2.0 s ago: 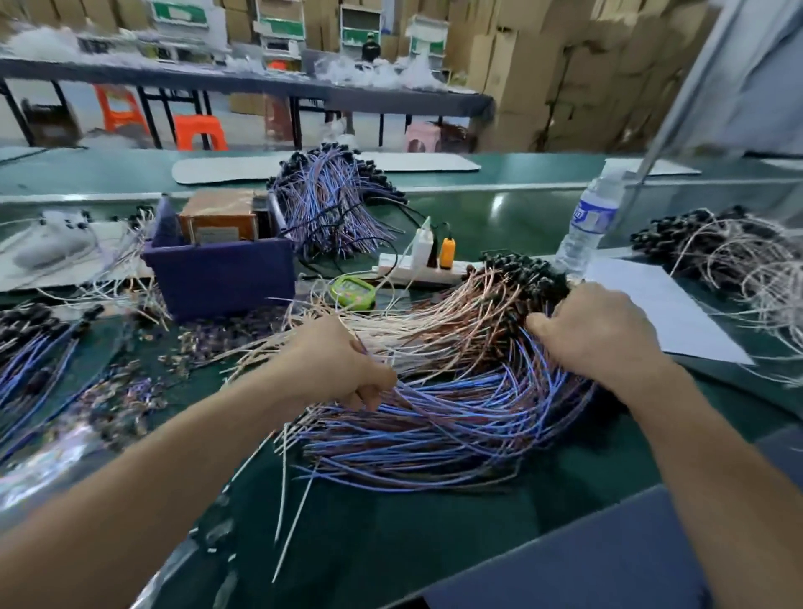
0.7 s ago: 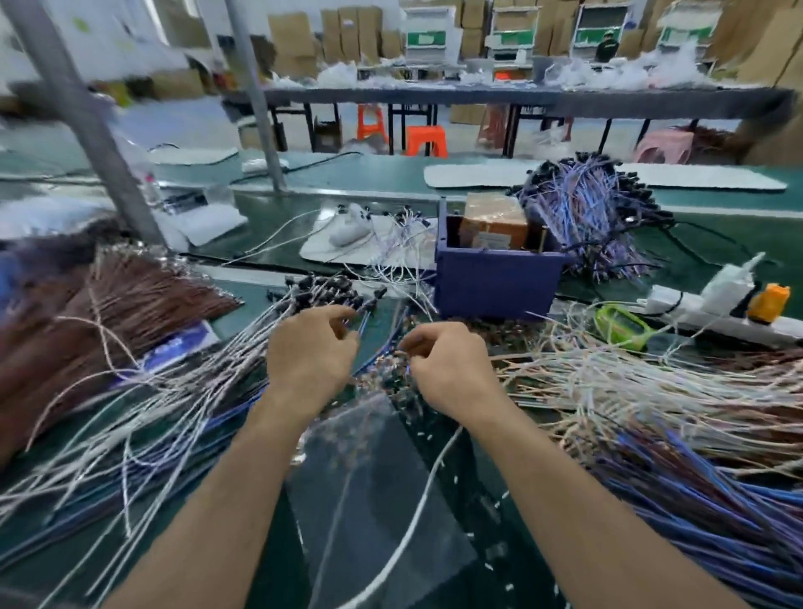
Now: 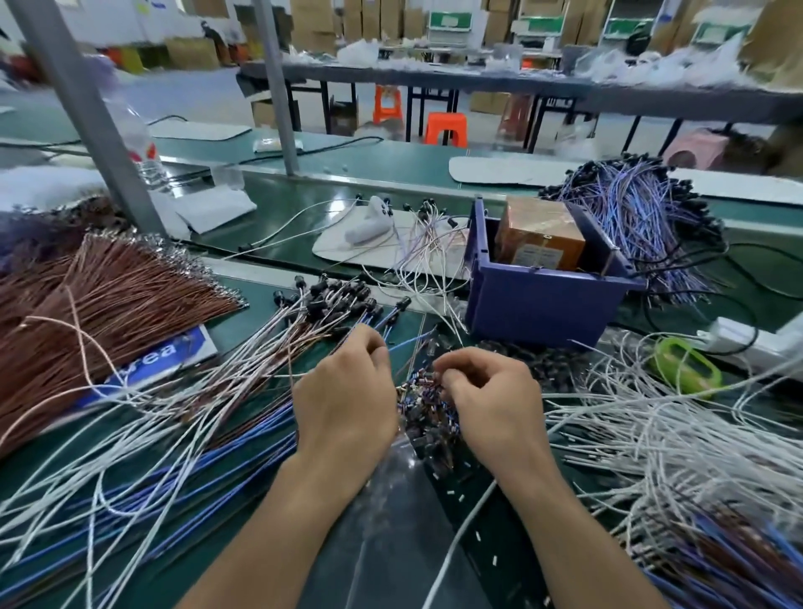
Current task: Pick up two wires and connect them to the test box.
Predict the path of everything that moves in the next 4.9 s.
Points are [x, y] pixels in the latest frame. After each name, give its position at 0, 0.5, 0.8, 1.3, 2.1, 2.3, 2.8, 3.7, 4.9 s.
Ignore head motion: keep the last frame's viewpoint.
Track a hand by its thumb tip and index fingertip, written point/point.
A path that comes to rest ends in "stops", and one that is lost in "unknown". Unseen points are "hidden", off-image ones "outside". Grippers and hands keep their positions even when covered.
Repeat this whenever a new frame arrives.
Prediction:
blue and brown wire pair with black indicator lamp: [389, 349] [446, 361] [480, 378] [539, 438] [571, 463] [571, 465] [561, 471] [588, 467] [553, 430]
left hand: [375, 337]/[380, 350] [432, 361]/[442, 364] [459, 384]/[468, 389] [458, 370]/[470, 392] [467, 359]/[482, 341] [473, 374]/[485, 333] [449, 324]/[455, 329] [405, 307]/[413, 293] [519, 297]/[536, 321]
right hand: [446, 370]/[428, 370] [470, 327]/[450, 334] [569, 313]/[554, 318] [573, 355]/[593, 361] [540, 380]/[538, 395] [536, 382]/[536, 398] [516, 384]/[512, 402] [548, 379]/[544, 399] [589, 356]/[578, 370]

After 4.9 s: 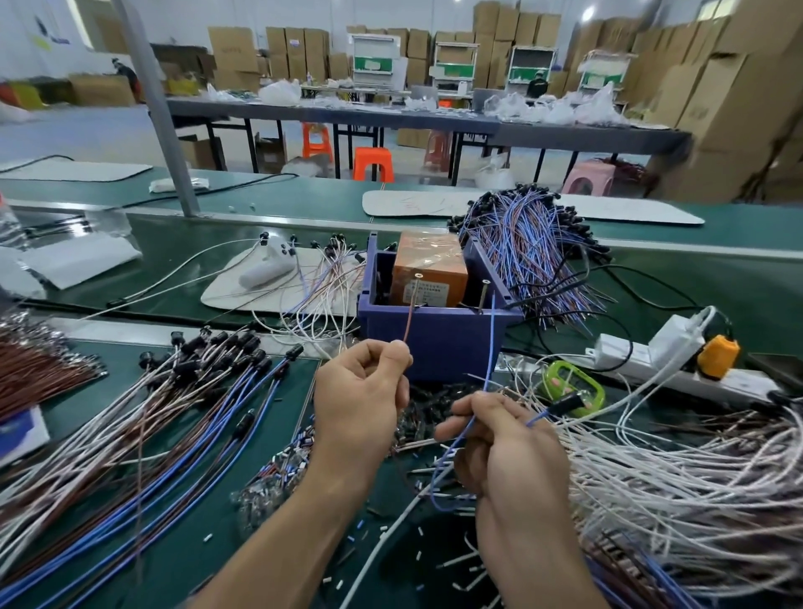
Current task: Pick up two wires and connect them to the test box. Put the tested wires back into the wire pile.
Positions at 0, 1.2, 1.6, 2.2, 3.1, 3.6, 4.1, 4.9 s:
blue and brown wire pair with black indicator lamp: [437, 483] [447, 477] [465, 515] [490, 436] outside hidden hidden hidden
left hand: [398, 340]/[413, 365] [396, 341]/[415, 366] [434, 368]/[456, 372] [337, 310]/[346, 322] [709, 582]/outside [420, 429]/[407, 479] [253, 429]/[242, 397] [296, 411]/[290, 371]
right hand: [472, 394]/[455, 414] [474, 396]/[461, 412] [430, 411]/[424, 434] [546, 370]/[509, 371] outside [473, 475]/[490, 527] [316, 466]/[310, 498] [320, 471]/[312, 493]

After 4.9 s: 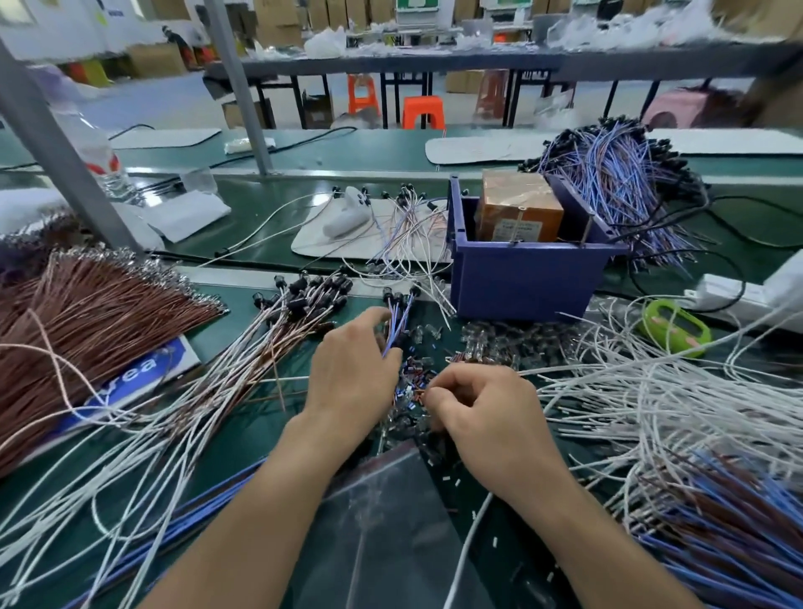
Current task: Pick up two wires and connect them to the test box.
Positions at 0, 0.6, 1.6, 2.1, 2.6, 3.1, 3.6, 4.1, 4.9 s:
blue and brown wire pair with black indicator lamp: hidden [355, 326] [485, 354] [523, 384] [528, 416] [543, 401] [554, 414] [561, 443] [558, 442]
left hand: [397, 343]/[388, 308] [344, 315]/[350, 330] [468, 355]/[472, 353] [426, 370]/[432, 360] [478, 384]/[485, 356] [421, 336]/[419, 337] [414, 320]/[417, 335] [389, 325]/[398, 314] [536, 318]/[545, 327]
right hand: [431, 391]/[426, 408] [433, 393]/[428, 407] [526, 310]/[467, 324] [617, 300]/[610, 337] [476, 366]/[457, 397] [516, 354]/[502, 386] [515, 356]/[517, 383] [541, 340]/[541, 362] [536, 324]/[529, 338]

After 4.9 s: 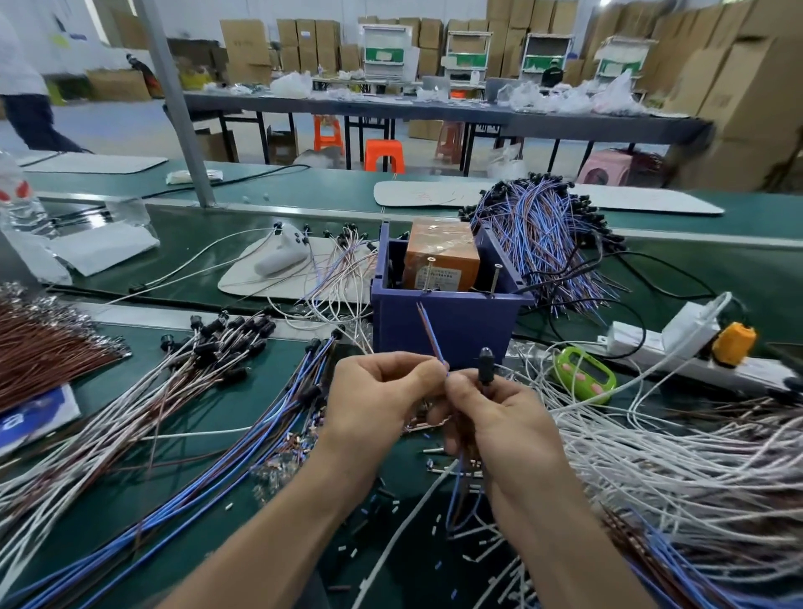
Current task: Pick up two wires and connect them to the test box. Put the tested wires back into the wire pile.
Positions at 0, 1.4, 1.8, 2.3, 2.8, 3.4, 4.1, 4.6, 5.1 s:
blue and brown wire pair with black indicator lamp: [457, 502] [491, 468] [490, 466] [497, 467] [509, 472] [787, 588] outside outside outside
left hand: [443, 368]/[449, 378] [408, 324]/[414, 347] [402, 325]/[410, 346] [411, 326]/[420, 351] [458, 317]/[463, 334] [498, 339]/[531, 369] [676, 529]/[675, 560] outside outside
right hand: [444, 374]/[429, 391] [521, 341]/[506, 364] [507, 343]/[497, 364] [517, 339]/[504, 361] [486, 342]/[470, 374] outside outside outside outside

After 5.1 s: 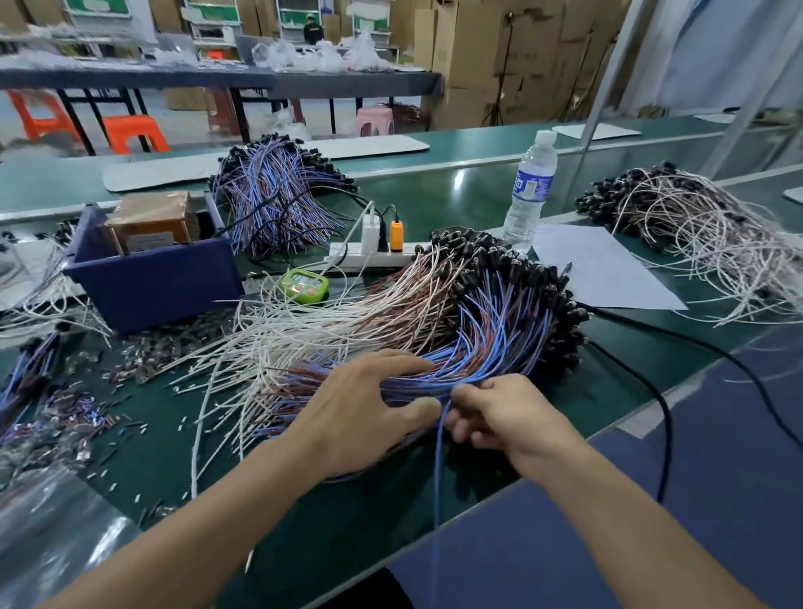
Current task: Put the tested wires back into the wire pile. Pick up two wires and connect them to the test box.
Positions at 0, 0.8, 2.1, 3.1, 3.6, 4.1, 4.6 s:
blue and brown wire pair with black indicator lamp: [452, 396] [468, 372] hidden hidden hidden hidden hidden
blue and brown wire pair with black indicator lamp: hidden hidden hidden outside [99, 378] [162, 356] [206, 387]
left hand: [438, 405]/[435, 355] [430, 388]/[418, 368] [154, 328]/[169, 322] outside [77, 398]/[75, 385] [172, 340]/[160, 331] [100, 323]/[96, 332]
right hand: [452, 397]/[450, 410] [521, 313]/[515, 335] [220, 331]/[190, 334] outside/[4, 361] [165, 285]/[126, 288] [141, 331]/[142, 357] [179, 331]/[163, 352]

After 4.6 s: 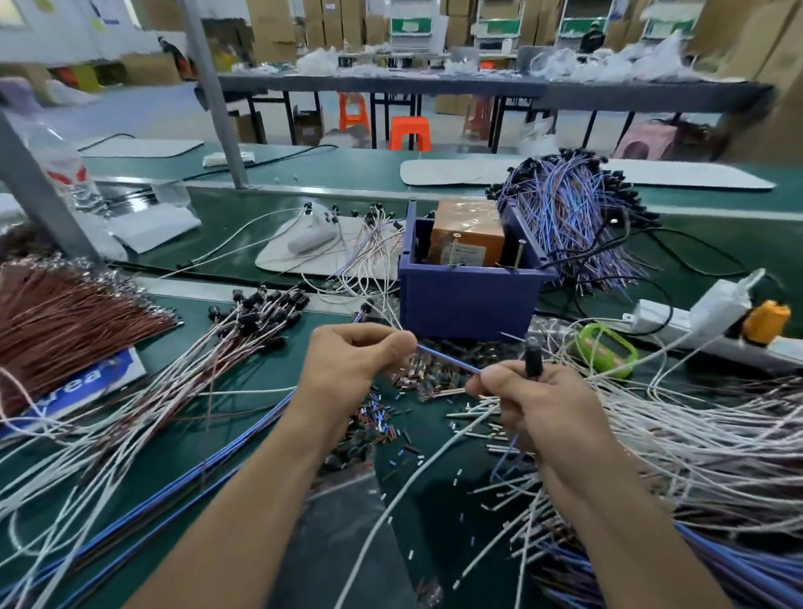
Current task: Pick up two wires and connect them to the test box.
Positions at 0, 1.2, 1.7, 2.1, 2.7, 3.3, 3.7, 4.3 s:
blue and brown wire pair with black indicator lamp: [504, 458] [494, 391] [487, 392] [482, 400] [482, 406] [476, 422] [478, 440] outside
left hand: [427, 340]/[416, 344] [437, 286]/[459, 313] [434, 292]/[451, 313] [446, 297]/[457, 320] [432, 292]/[448, 305] [479, 311]/[492, 319] [497, 306]/[493, 308] [723, 512]/[709, 536]
right hand: [484, 371]/[470, 393] [556, 322]/[526, 330] [543, 321]/[514, 331] [543, 325]/[514, 343] [536, 324]/[509, 335] [499, 331]/[477, 356] [519, 345]/[499, 349] outside

